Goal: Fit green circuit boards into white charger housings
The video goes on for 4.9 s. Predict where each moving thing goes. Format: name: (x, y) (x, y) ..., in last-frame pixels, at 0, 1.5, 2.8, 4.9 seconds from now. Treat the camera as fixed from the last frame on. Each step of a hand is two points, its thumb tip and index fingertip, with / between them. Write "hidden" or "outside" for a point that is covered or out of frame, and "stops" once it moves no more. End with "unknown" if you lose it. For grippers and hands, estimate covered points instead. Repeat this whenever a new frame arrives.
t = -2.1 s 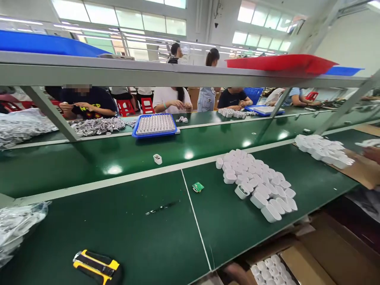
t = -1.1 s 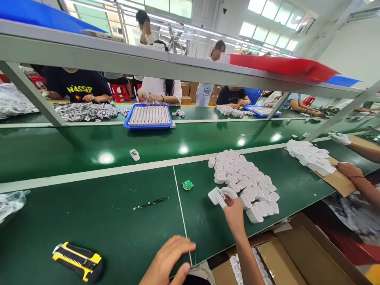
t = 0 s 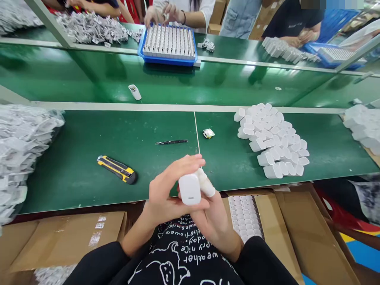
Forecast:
white charger housing: (190, 189) (184, 179) (187, 182) (175, 89)
left hand: (210, 199)/(200, 166) (179, 176)/(180, 170) (183, 184)/(187, 172) (195, 177)/(193, 164)
right hand: (198, 171)/(190, 175) (191, 182)/(186, 179) (198, 177)/(196, 186) (190, 172)/(190, 175)

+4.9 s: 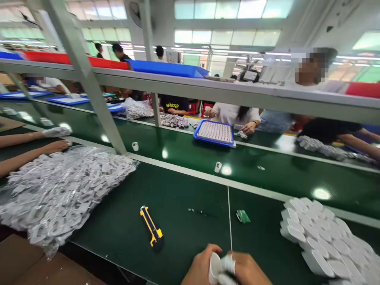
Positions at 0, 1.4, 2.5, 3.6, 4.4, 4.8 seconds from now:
white charger housing: (215, 268) (197, 247) (206, 256) (208, 274) (209, 262) (214, 259)
green circuit board: (242, 216) (232, 229) (227, 273) (222, 281) (211, 261) (215, 256)
left hand: (223, 282)/(221, 254) (200, 256)/(200, 223) (209, 263)/(208, 236) (209, 273)/(214, 246) (215, 272)/(210, 241) (213, 260)/(217, 243)
right hand: (219, 269)/(217, 274) (231, 227)/(232, 219) outside/(236, 262) outside/(217, 278) outside/(217, 240) (205, 266)/(210, 235)

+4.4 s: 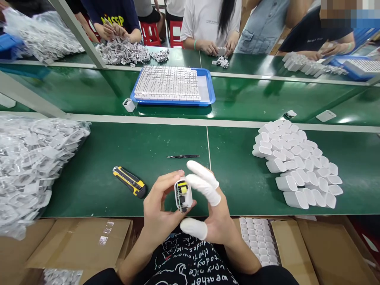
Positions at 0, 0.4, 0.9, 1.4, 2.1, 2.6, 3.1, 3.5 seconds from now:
white charger housing: (183, 194) (188, 190) (177, 189) (175, 193) (175, 191) (184, 193) (188, 198) (189, 196)
green circuit board: (183, 194) (188, 189) (177, 189) (175, 193) (175, 192) (186, 193) (192, 199) hidden
left hand: (192, 197)/(181, 179) (190, 190)/(187, 179) (182, 183)/(169, 182) (179, 184)/(167, 189) (183, 183)/(167, 188) (184, 184)/(179, 192) (187, 194)/(189, 192) (183, 193)/(192, 191)
right hand: (176, 217)/(185, 177) (179, 199)/(183, 173) (181, 196)/(180, 182) (180, 200)/(175, 186) (179, 198)/(177, 187) (195, 188)/(187, 191) (198, 190)/(190, 194) (196, 189)/(192, 195)

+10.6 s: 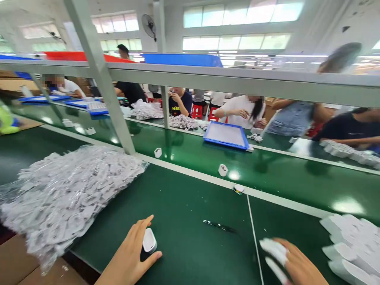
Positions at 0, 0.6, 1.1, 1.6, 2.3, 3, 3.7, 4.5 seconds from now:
white charger housing: (149, 241) (202, 220) (247, 214) (239, 201) (235, 191) (245, 206) (245, 205) (238, 191)
green circuit board: (238, 190) (233, 195) hidden hidden (289, 199) (296, 217) (275, 208) (240, 190)
left hand: (154, 244)/(154, 217) (210, 243)/(210, 208) (260, 234)/(262, 200) (253, 224)/(250, 185) (238, 204)/(238, 176) (236, 217)/(248, 189) (238, 218)/(250, 189) (234, 193)/(245, 178)
right hand: (272, 258)/(258, 248) (233, 194)/(235, 198) unknown

